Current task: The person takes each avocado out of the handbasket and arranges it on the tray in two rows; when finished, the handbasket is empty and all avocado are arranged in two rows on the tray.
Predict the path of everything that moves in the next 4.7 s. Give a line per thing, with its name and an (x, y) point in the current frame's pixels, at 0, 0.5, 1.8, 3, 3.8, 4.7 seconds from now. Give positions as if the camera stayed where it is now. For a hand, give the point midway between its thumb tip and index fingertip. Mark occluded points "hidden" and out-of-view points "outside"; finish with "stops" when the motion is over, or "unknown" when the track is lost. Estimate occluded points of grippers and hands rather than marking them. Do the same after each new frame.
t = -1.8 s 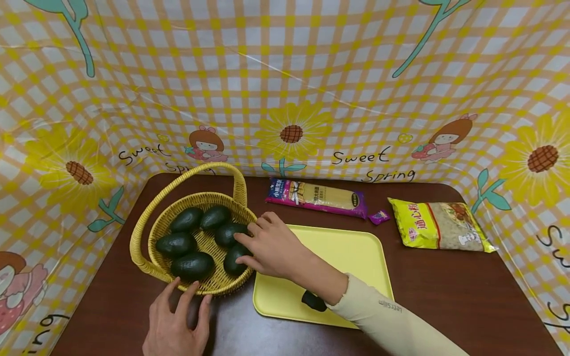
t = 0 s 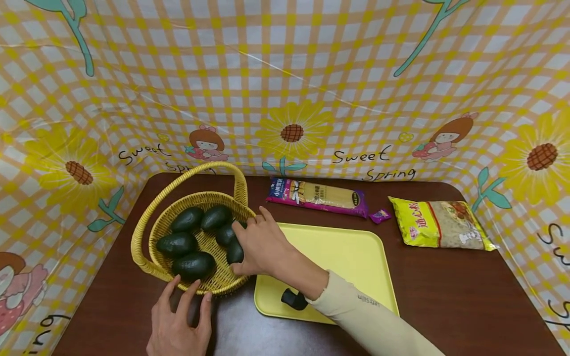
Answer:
dark green avocado: (238, 253) (251, 238) (279, 240) (279, 242) hidden (277, 249)
right hand: (249, 244) (263, 237) (291, 239) (285, 237) (251, 233) (240, 238)

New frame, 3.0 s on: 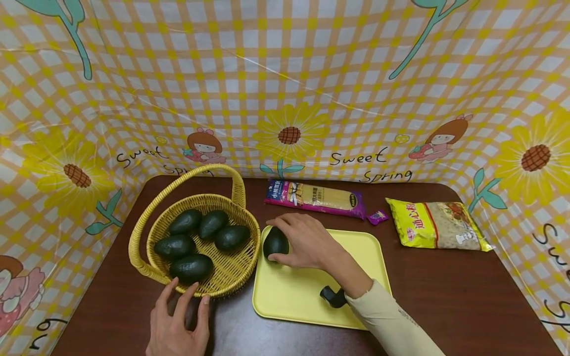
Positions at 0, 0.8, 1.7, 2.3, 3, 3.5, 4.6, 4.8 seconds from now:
dark green avocado: (232, 238) (232, 238) (227, 241) (227, 242) (230, 241) (235, 235) (271, 228) (279, 227)
right hand: (283, 238) (248, 235) (238, 240) (239, 241) (243, 240) (247, 234) (281, 226) (290, 226)

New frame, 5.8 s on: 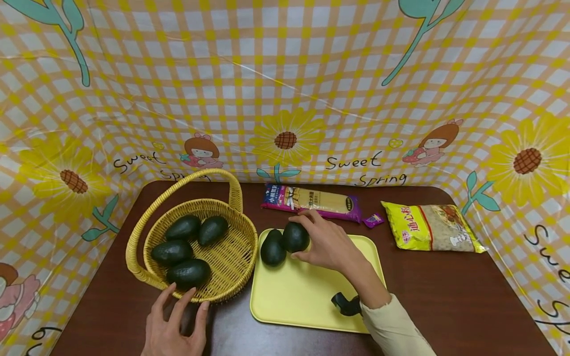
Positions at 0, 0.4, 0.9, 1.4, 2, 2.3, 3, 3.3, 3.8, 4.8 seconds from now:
right hand: (306, 237) (308, 242) (309, 248) (309, 248) (303, 243) (294, 240) (262, 238) (252, 238) (242, 231) (227, 226)

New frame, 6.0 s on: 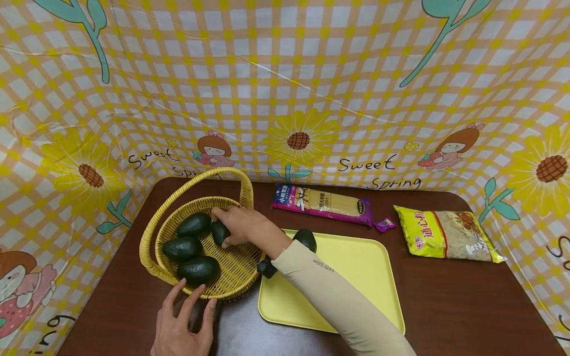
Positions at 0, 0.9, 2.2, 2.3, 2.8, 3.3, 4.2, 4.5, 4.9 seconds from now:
dark green avocado: (221, 232) (224, 234) (242, 231) (246, 230) (266, 228) (289, 225) (322, 229) (328, 235) (331, 241)
right hand: (235, 233) (237, 234) (254, 230) (257, 230) (274, 227) (297, 225) (332, 228) (338, 233) (341, 240)

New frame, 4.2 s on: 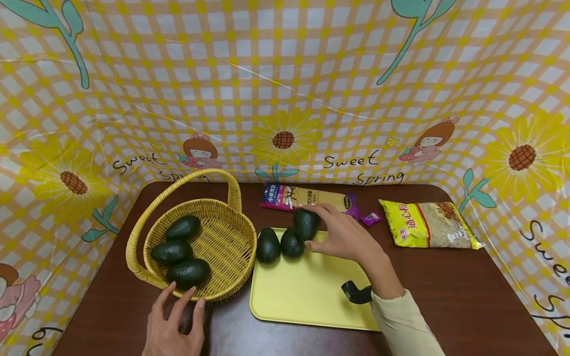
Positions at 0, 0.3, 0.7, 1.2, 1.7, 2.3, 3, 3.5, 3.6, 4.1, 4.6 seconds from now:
dark green avocado: (306, 223) (312, 229) (315, 235) (316, 241) stops
right hand: (319, 224) (325, 228) (329, 235) (330, 240) (330, 242) (325, 237) (286, 240) (255, 250) (250, 251) (224, 266) (205, 273)

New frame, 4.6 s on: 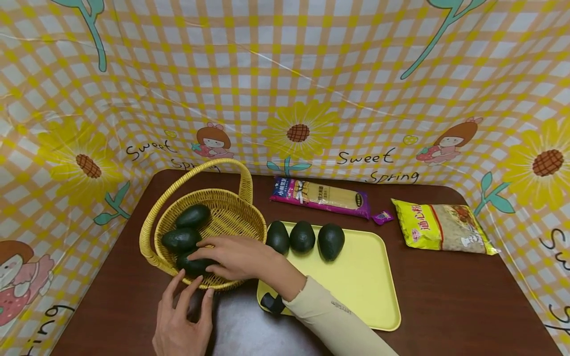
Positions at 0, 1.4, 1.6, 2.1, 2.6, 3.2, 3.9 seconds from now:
dark green avocado: (196, 263) (197, 268) (198, 268) (200, 268) (205, 266) (218, 250) (246, 241)
right hand: (215, 262) (212, 269) (213, 269) (217, 270) (220, 269) (230, 253) (255, 243)

